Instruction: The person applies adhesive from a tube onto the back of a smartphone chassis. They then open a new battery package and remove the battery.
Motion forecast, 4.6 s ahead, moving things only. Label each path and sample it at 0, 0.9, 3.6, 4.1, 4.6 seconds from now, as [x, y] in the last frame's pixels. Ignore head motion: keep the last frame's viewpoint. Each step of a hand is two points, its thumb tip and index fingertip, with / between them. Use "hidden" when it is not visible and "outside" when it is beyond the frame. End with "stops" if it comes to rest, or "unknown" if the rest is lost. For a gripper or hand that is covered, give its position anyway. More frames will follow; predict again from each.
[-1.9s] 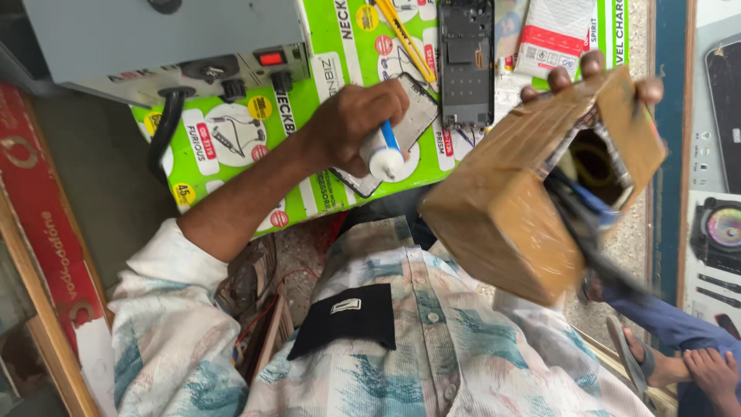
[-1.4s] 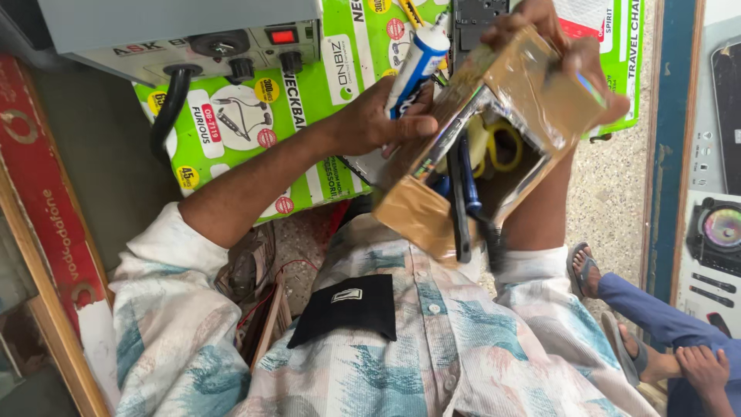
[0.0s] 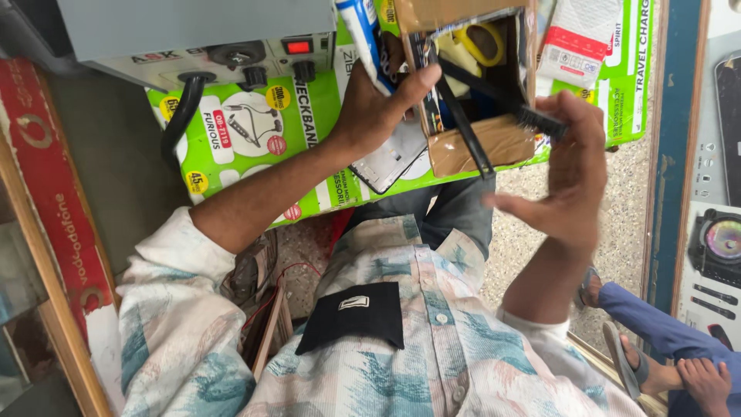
white and blue adhesive tube: [364, 35] [369, 42] [392, 58] [375, 46] [376, 57]
taped brown cardboard box: [472, 79] [470, 79] [490, 114] [472, 98] [475, 103]
bunch of black brushes with yellow paper: [486, 110] [549, 132] hidden hidden [655, 143]
left hand: [430, 82]/[422, 77] [429, 79]/[399, 82] [449, 102]/[427, 113] [430, 92]/[402, 106] [430, 99]/[399, 105]
right hand: [488, 199]/[569, 98] [575, 161]/[714, 199] unknown

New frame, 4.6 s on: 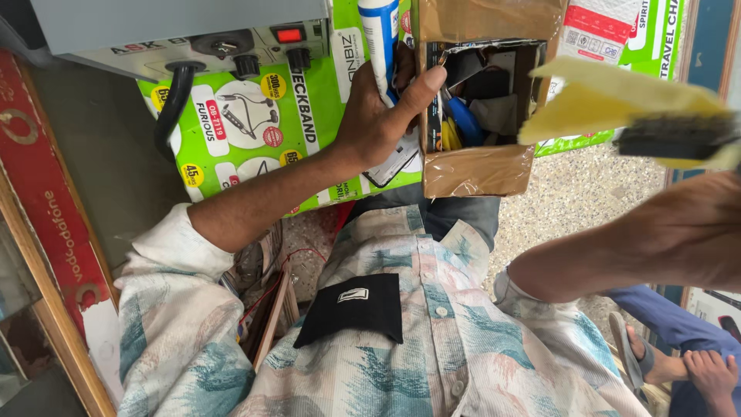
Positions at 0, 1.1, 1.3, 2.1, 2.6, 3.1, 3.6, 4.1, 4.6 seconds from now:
white and blue adhesive tube: [380, 41] [362, 33] [372, 42] [372, 31] [418, 20] [427, 13] [430, 38] [442, 29] outside
taped brown cardboard box: [484, 90] [473, 53] [474, 55] [477, 54] outside outside outside stops
silver smartphone chassis with black rim: [396, 160] [396, 160] [396, 160] [396, 160] [396, 160] [396, 160] [396, 160] [396, 160] [427, 113]
bunch of black brushes with yellow paper: [677, 133] [530, 106] [528, 109] [490, 80] hidden hidden hidden hidden hidden
left hand: [436, 86]/[404, 92] [439, 61]/[409, 76] [445, 79]/[433, 74] [443, 66]/[438, 76] [439, 42]/[423, 29] [436, 33]/[412, 2] [446, 75]/[416, 16] [448, 75]/[419, 18] [451, 132]/[437, 40]
right hand: outside [556, 131]/[643, 150] [539, 120]/[618, 127] [454, 169]/[588, 100] unknown

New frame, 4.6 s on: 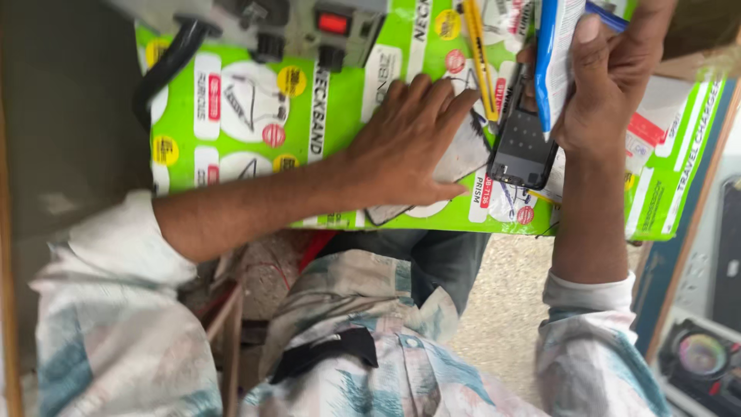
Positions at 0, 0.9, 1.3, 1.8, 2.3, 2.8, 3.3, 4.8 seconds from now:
white and blue adhesive tube: [556, 58] [677, 44] [603, 170] [508, 179] [504, 165] [494, 161] [495, 169] [492, 183]
silver smartphone chassis with black rim: [446, 160] [439, 113] [425, 133] [398, 109] [398, 101] [392, 95] [383, 92] [386, 89]
left hand: [457, 186]/[468, 92] [446, 93]/[460, 39] [391, 59]/[458, 82] [386, 59]/[465, 76] [392, 58]/[463, 78] [403, 68]/[466, 81] [404, 89]/[476, 86] [412, 100]/[490, 89]
right hand: [596, 35]/[584, 35] outside/[670, 64] [631, 204]/[621, 151] [537, 188]/[526, 154] [520, 168]/[517, 135] [509, 166]/[516, 137] [508, 178]/[513, 147] [509, 189]/[508, 169]

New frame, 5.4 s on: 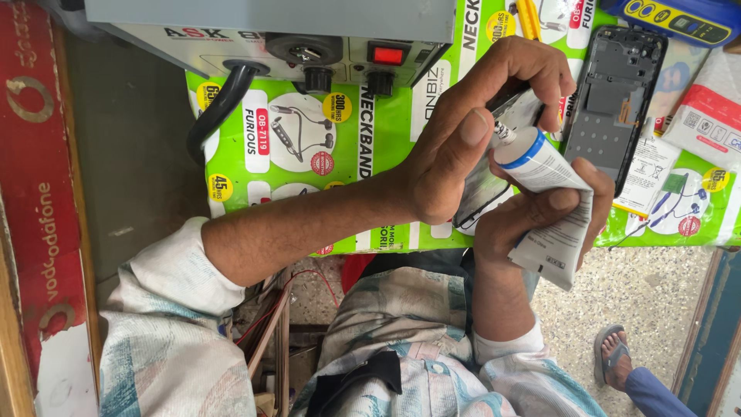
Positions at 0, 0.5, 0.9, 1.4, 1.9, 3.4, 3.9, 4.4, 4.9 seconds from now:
white and blue adhesive tube: [551, 188] [542, 195] [541, 196] [540, 196] [532, 199] [538, 157] stops
silver smartphone chassis with black rim: [499, 153] [500, 154] [500, 153] [501, 153] [499, 152] [425, 177] stops
left hand: [474, 127]/[551, 101] [474, 125]/[555, 99] [474, 123]/[554, 98] [470, 120]/[552, 101] [470, 101]/[547, 105] [471, 22]/[507, 112] [474, 22]/[511, 118] [479, 22]/[508, 124] [479, 23]/[512, 126]
right hand: [575, 200]/[571, 172] [566, 201]/[564, 172] [565, 202]/[560, 172] [562, 204]/[558, 174] [555, 211]/[549, 182] [530, 143]/[539, 122] [530, 140]/[532, 124] [531, 138]/[527, 127] [531, 136]/[520, 131]

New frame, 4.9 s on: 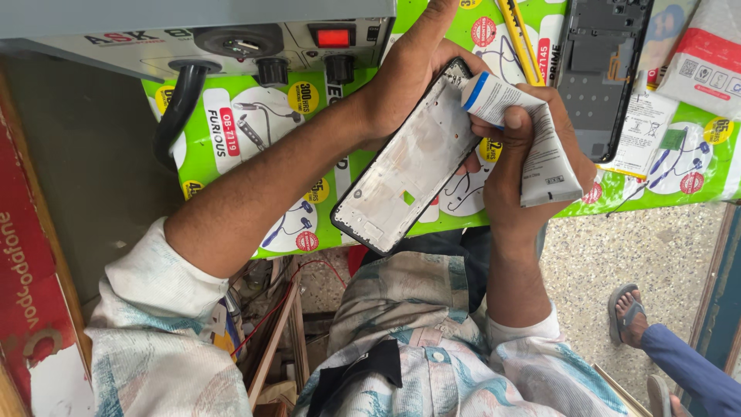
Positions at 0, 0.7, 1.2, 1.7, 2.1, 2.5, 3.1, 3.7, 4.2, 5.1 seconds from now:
white and blue adhesive tube: [527, 125] [521, 130] [525, 129] [518, 133] [518, 136] [515, 139] [515, 140] [511, 142] [506, 148] [502, 155]
right hand: [516, 104]/[505, 100] [511, 110]/[499, 104] [516, 107]/[500, 107] [507, 116]/[490, 116] [506, 119]/[492, 118] [501, 121]/[487, 125] [499, 127]/[489, 129] [496, 128]/[487, 128] [489, 134]/[486, 133] [493, 140]/[499, 124]

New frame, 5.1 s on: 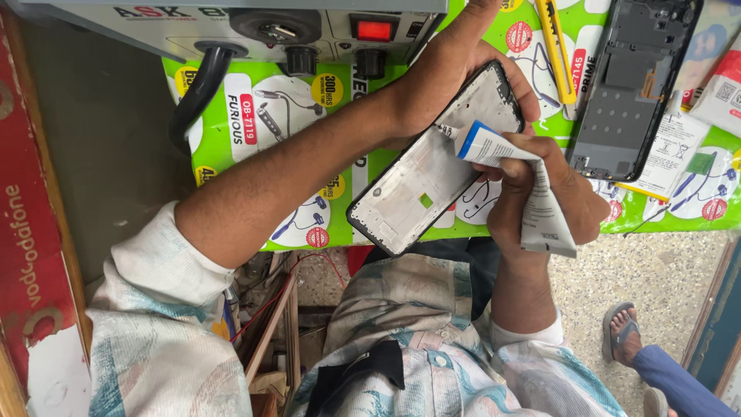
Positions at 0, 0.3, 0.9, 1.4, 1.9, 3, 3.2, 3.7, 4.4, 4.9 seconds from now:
white and blue adhesive tube: [522, 164] [520, 167] [525, 167] [520, 177] [516, 176] [503, 191] [500, 185] [469, 181] [467, 199] [468, 202]
silver smartphone chassis with black rim: [437, 156] [437, 157] [437, 155] [443, 149] [443, 149] [441, 151] [437, 147] [425, 143] [437, 149] [441, 147]
right hand: [515, 149]/[522, 133] [511, 147]/[509, 139] [514, 149]/[508, 143] [511, 155]/[503, 153] [507, 156]/[498, 152] [487, 169]/[489, 159] [485, 165]/[477, 154] [465, 160]/[460, 150] [468, 177]/[468, 167] [469, 183]/[477, 175]

